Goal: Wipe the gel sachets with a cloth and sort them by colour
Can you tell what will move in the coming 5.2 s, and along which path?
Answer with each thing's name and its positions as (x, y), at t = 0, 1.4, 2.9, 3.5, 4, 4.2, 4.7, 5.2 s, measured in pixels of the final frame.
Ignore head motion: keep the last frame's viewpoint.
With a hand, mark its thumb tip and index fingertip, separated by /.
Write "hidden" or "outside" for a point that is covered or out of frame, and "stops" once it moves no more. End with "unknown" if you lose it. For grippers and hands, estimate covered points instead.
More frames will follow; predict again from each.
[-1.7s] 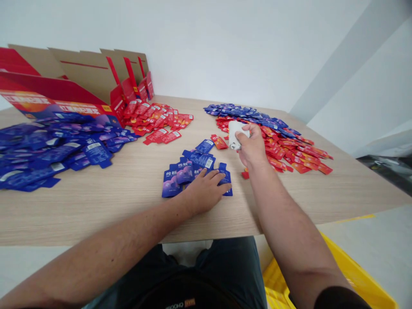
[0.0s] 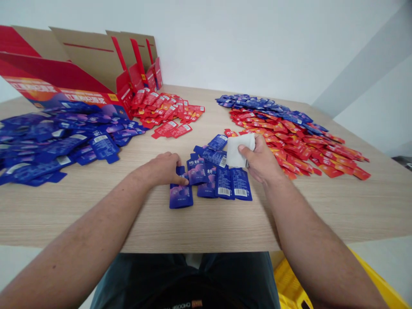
folded white cloth: (240, 150) (238, 149) (238, 148) (242, 147) (219, 149) (231, 147) (216, 158) (228, 148)
blue gel sachet: (181, 191) (181, 197) (205, 147) (204, 149) (199, 148) (206, 147) (199, 149) (202, 150)
left hand: (186, 183)/(179, 167) (186, 196)/(175, 170) (196, 143)/(187, 141) (196, 152)/(188, 153) (200, 153)/(192, 157) (204, 156)/(194, 159) (208, 160)/(199, 162) (204, 157)/(196, 159)
right hand: (237, 147)/(245, 138) (237, 146)/(241, 137) (237, 142)/(232, 138) (240, 144)/(237, 138) (219, 147)/(220, 141) (227, 146)/(228, 140) (217, 153)/(219, 149) (226, 146)/(227, 141)

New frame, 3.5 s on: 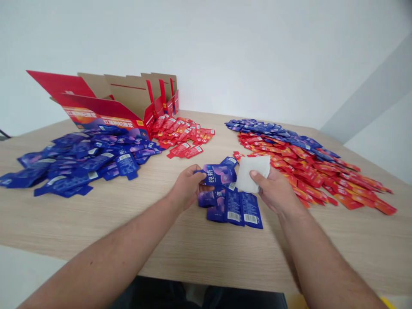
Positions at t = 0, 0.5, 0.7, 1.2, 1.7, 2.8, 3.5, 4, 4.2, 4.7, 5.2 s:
folded white cloth: (252, 173) (230, 173) (241, 172) (227, 182) (238, 172) (237, 172) (239, 169) (230, 178) (240, 169) (235, 175) (229, 176)
left hand: (209, 175)/(201, 176) (213, 176)/(205, 179) (216, 180)/(207, 182) (219, 184)/(211, 185) (216, 180)/(209, 182) (215, 177)/(209, 182) (213, 175)/(208, 181) (214, 176)/(209, 182) (211, 174)/(207, 181) (215, 177)/(209, 183) (214, 177)/(209, 181)
right hand: (250, 170)/(246, 163) (229, 171)/(231, 165) (237, 171)/(238, 165) (228, 176)/(229, 172) (236, 171)/(237, 165) (232, 173)/(236, 170) (238, 168)/(240, 164) (231, 173)/(233, 169) (238, 168)/(240, 163) (233, 171)/(235, 165) (228, 174)/(231, 170)

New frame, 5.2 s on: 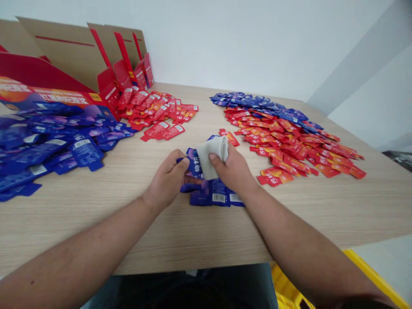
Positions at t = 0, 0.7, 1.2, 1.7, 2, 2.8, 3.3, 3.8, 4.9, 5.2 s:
folded white cloth: (212, 157) (243, 142) (239, 157) (224, 168) (226, 167) (219, 154) (226, 148) (218, 154) (235, 145) (232, 147)
blue gel sachet: (195, 163) (207, 150) (200, 163) (195, 160) (201, 160) (200, 161) (202, 161) (199, 162) (187, 147) (108, 137)
left hand: (193, 160)/(188, 165) (184, 152)/(181, 158) (175, 154)/(182, 144) (187, 159)/(180, 148) (189, 154)/(191, 160) (198, 163)/(189, 165) (196, 163)/(187, 166) (194, 162)/(184, 166) (168, 144)/(165, 143) (86, 134)/(79, 132)
right hand: (211, 155)/(214, 150) (240, 136)/(226, 138) (240, 150)/(225, 153) (225, 163)/(213, 166) (226, 165)/(215, 163) (216, 151)/(220, 148) (221, 147)/(223, 142) (219, 148)/(222, 141) (230, 143)/(237, 138) (226, 146)/(233, 143)

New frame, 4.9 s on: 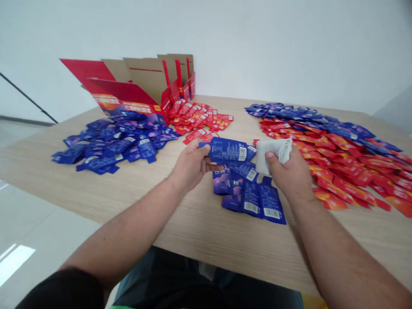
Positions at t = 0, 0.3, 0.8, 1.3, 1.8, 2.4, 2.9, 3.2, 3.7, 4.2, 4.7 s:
folded white cloth: (273, 155) (269, 157) (262, 159) (267, 155) (267, 153) (263, 156) (263, 155) (270, 153) (258, 159) (248, 163) (262, 156)
blue gel sachet: (228, 151) (165, 137) (138, 136) hidden hidden hidden hidden hidden hidden hidden hidden
blue gel sachet: (222, 182) (222, 182) (222, 182) (222, 182) (225, 191) (214, 195) (214, 179) (223, 162) (233, 167) (241, 171) (252, 166)
left hand: (213, 147)/(209, 146) (152, 134)/(149, 132) (129, 136)/(114, 133) (172, 146)/(166, 144) (235, 191)/(229, 158) (222, 189)/(218, 167) (210, 156)/(204, 154) (215, 143)/(211, 147) (224, 157)/(220, 160) (237, 164)/(230, 165) (231, 158)/(224, 161)
right hand: (267, 153)/(275, 149) (263, 155)/(270, 153) (259, 157)/(264, 153) (265, 153)/(269, 150) (266, 152)/(269, 150) (261, 155)/(264, 150) (262, 154)/(264, 149) (267, 151)/(267, 146) (256, 156)/(257, 152) (249, 160)/(252, 153) (257, 155)/(261, 150)

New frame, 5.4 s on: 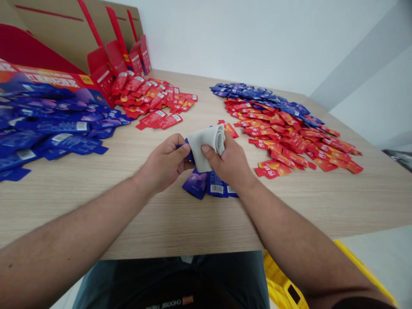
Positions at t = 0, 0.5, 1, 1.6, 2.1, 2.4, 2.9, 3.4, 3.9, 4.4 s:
folded white cloth: (206, 147) (233, 143) (229, 148) (215, 146) (218, 142) (226, 135) (203, 150) (223, 138) (237, 133) (229, 137)
blue gel sachet: (189, 152) (206, 151) (201, 152) (195, 155) (193, 151) (197, 148) (185, 155) (196, 148) (194, 143) (83, 127)
left hand: (193, 145)/(184, 149) (185, 137)/(176, 138) (192, 147)/(180, 136) (193, 148)/(186, 150) (190, 144)/(182, 148) (187, 143)/(180, 145) (190, 144)/(181, 148) (187, 143)/(180, 146) (179, 132)/(172, 139) (60, 118)/(51, 121)
right hand: (207, 143)/(213, 135) (233, 133)/(214, 144) (229, 138)/(213, 143) (209, 146)/(211, 147) (215, 137)/(220, 135) (216, 135)/(222, 133) (207, 143)/(215, 141) (215, 138)/(222, 137) (229, 132)/(236, 130) (224, 136)/(230, 135)

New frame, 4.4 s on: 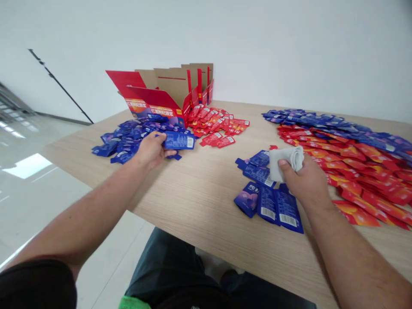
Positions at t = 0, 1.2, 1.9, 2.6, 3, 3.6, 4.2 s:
folded white cloth: (285, 162) (288, 159) (285, 158) (283, 158) (289, 156) (281, 162) (255, 171)
blue gel sachet: (248, 199) (248, 199) (245, 201) (225, 203) (250, 174) (257, 169) (243, 169)
left hand: (170, 135)/(166, 136) (214, 162)/(210, 161) (246, 207)/(250, 187) (241, 194)/(236, 194) (245, 160)/(240, 160) stops
right hand: (281, 161)/(286, 160) (284, 158)/(288, 157) (285, 156)/(288, 155) (281, 156)/(286, 155) (288, 154)/(288, 151) (274, 160)/(281, 160) (259, 167)/(265, 165)

